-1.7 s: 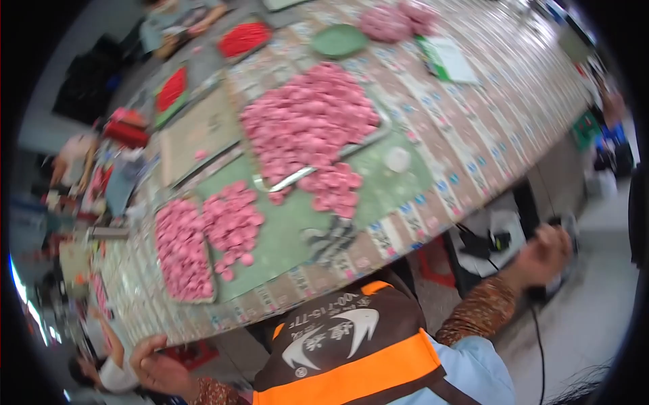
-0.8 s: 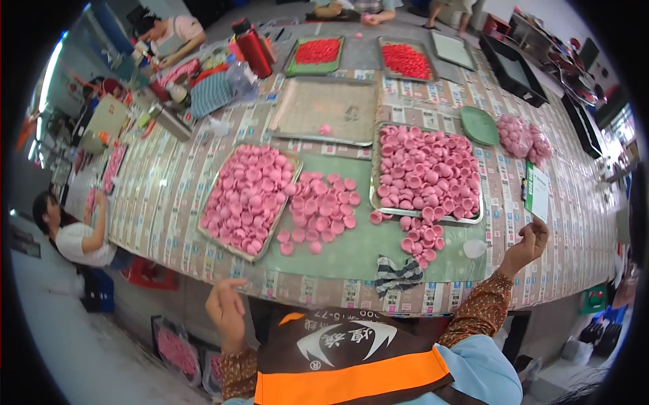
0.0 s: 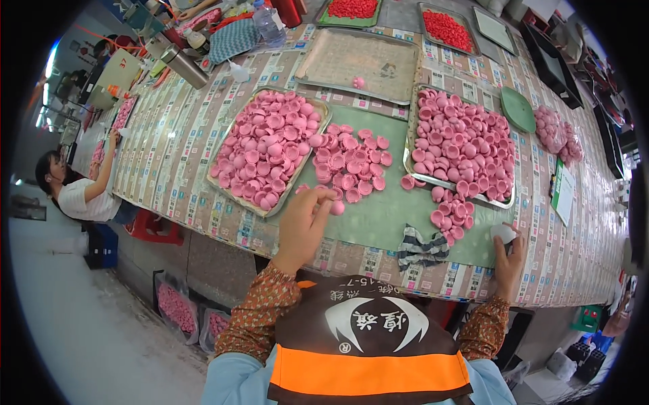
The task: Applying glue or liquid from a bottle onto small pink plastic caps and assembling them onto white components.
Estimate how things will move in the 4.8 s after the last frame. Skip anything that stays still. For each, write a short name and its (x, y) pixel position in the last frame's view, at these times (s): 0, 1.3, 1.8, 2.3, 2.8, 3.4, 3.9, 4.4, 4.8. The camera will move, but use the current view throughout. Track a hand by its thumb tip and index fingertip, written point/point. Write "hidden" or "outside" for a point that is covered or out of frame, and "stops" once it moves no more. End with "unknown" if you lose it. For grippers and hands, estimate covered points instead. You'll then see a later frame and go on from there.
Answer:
translucent white glue bottle: (503, 234) (435, 231) (390, 240) (395, 238) (406, 261) (398, 280) (395, 279) (404, 270) (416, 257)
pink plastic half-shell cap: (321, 189) (374, 245) (357, 249) (365, 243) (348, 245) (354, 253) (358, 254) (357, 254) (350, 254)
left hand: (328, 205)/(332, 197) (367, 248)/(375, 228) (361, 250)/(362, 238) (361, 249)/(369, 233) (337, 248)/(356, 233) (345, 259)/(356, 238) (350, 263)/(361, 241) (349, 261)/(362, 244) (345, 263)/(351, 242)
right hand: (497, 240)/(506, 225) (411, 240)/(421, 224) (368, 251)/(378, 231) (373, 245)/(386, 229) (394, 273)/(402, 246) (384, 292)/(397, 271) (383, 290)/(392, 269) (390, 284)/(401, 259) (404, 276)/(416, 242)

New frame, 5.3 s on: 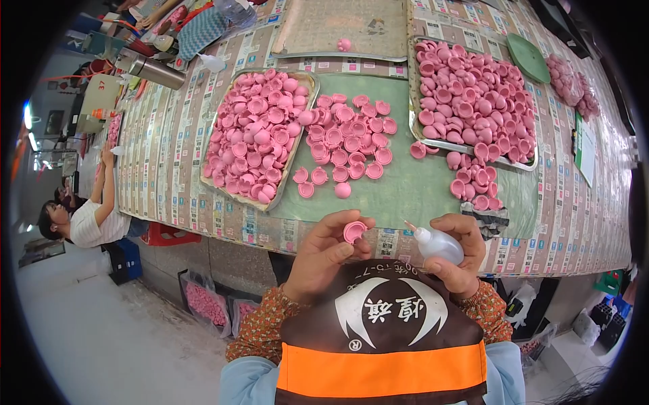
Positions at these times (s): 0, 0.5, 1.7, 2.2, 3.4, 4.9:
translucent white glue bottle: (439, 246) (437, 265) (431, 266) (430, 267) (439, 265) (548, 208)
pink plastic half-shell cap: (355, 233) (374, 230) (379, 241) (379, 242) (376, 239) (367, 241)
left hand: (349, 247)/(353, 210) (358, 234)/(382, 212) (365, 240)/(387, 227) (367, 242)/(386, 228) (363, 242)/(383, 226) (357, 250)/(371, 225)
right hand: (426, 267)/(440, 223) (424, 285)/(434, 245) (415, 280)/(423, 253) (415, 281)/(422, 254) (425, 282)/(432, 253) (544, 213)/(559, 201)

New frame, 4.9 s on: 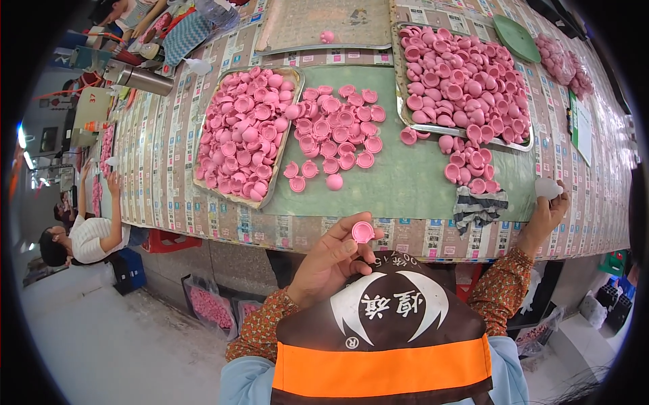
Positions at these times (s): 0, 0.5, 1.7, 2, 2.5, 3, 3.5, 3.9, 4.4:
pink plastic half-shell cap: (362, 232) (362, 232) (375, 231) (376, 230) (380, 231) (383, 229) (372, 219) stops
pink plastic domed cap: hidden hidden hidden hidden hidden hidden (472, 182) (421, 193) (417, 198)
black and grey striped cloth: (479, 207) (479, 207) (479, 207) (464, 201) (391, 220) (446, 209) (493, 191) stops
left hand: (353, 242)/(366, 215) (351, 239)/(368, 218) (366, 236)/(380, 217) (366, 234)/(381, 217) (376, 238)/(386, 218) (376, 236)/(386, 215) (360, 224)/(376, 204) (359, 225)/(374, 203) (367, 229)/(377, 205)
right hand: (544, 194)/(558, 182) (559, 217)/(578, 213) (480, 199)/(481, 184) (465, 210)/(469, 201) (396, 248)/(397, 239) (473, 210)/(476, 204) (479, 187)/(484, 176) (431, 197)/(432, 189) (429, 208)/(424, 190)

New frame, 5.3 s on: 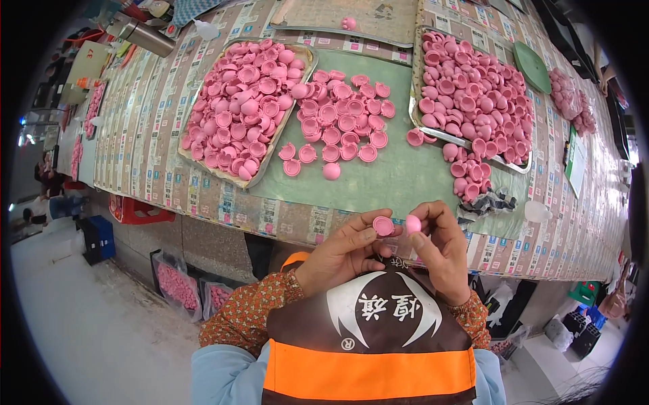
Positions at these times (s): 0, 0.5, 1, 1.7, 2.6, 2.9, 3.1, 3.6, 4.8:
pink plastic half-shell cap: (382, 226) (380, 226) (383, 227) (386, 232) (387, 234) (390, 238) (391, 240) (392, 241) (394, 248)
pink plastic domed cap: (413, 224) (415, 205) (414, 220) (401, 234) (400, 236) (398, 238) (397, 240) (398, 241) (398, 247)
left hand: (369, 229)/(388, 214) (364, 224)/(387, 217) (372, 233)/(385, 216) (380, 242)/(387, 217) (383, 246)/(388, 220) (385, 254)/(390, 224) (386, 255)/(391, 226) (387, 257)/(393, 227) (387, 261)/(389, 238)
right hand: (411, 238)/(414, 218) (416, 211)/(423, 202) (413, 229)/(418, 216) (401, 245)/(409, 229) (399, 247)/(409, 231) (397, 251)/(410, 232) (397, 252)/(409, 233) (399, 253)/(409, 233) (398, 262)/(406, 243)

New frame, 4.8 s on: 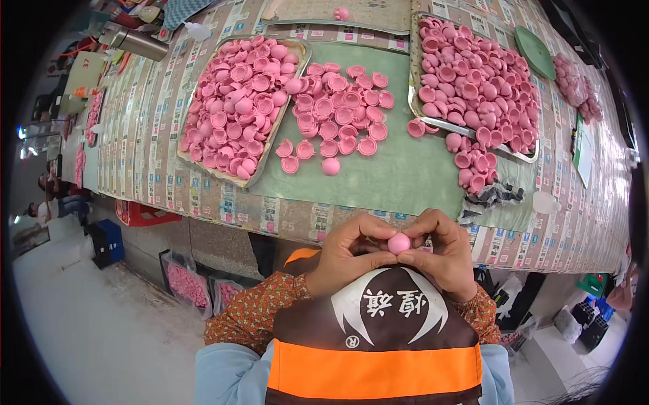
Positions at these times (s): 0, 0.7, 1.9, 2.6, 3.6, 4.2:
pink plastic half-shell cap: (396, 244) (379, 235) (380, 241) (377, 241) stops
pink plastic domed cap: (401, 243) (382, 233) (384, 240) (380, 240) stops
left hand: (390, 258)/(391, 234) (373, 244)/(372, 222) (376, 251)/(376, 227) (374, 249)/(371, 233) (371, 243)/(370, 231) (372, 240)/(371, 229)
right hand: (402, 259)/(409, 238) (384, 246)/(396, 218) (384, 251)/(393, 233) (383, 250)/(388, 228) (384, 244)/(387, 234) (383, 243)/(385, 233)

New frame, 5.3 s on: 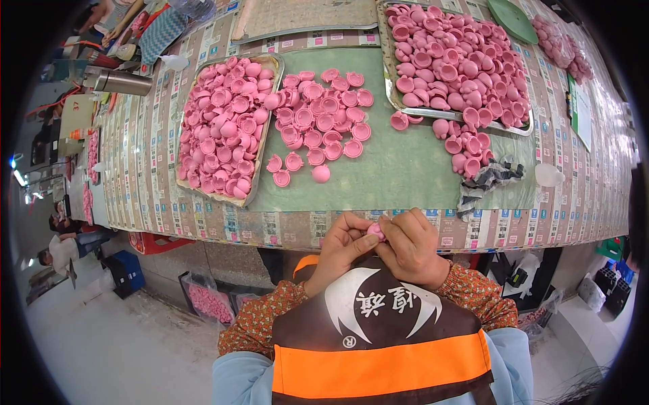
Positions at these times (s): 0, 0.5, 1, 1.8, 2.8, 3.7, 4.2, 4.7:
pink plastic half-shell cap: (374, 232) (374, 232) (372, 228) (373, 230) (374, 229) (374, 224) (366, 134) (311, 18)
pink plastic domed cap: (377, 231) (377, 231) (375, 227) (376, 229) (377, 228) (376, 223) (369, 133) (313, 17)
left hand: (371, 239)/(368, 226) (371, 237)/(368, 227) (370, 236)/(368, 220) (368, 235)/(371, 218) (363, 224)/(379, 219) (365, 230)/(367, 214) (369, 132)/(363, 125) (317, 21)/(309, 13)
right hand: (383, 238)/(383, 226) (382, 240)/(383, 223) (381, 237)/(382, 216) (379, 240)/(383, 218) (373, 239)/(381, 214) (378, 236)/(382, 212) (410, 197)/(420, 164) (556, 205)/(572, 199)

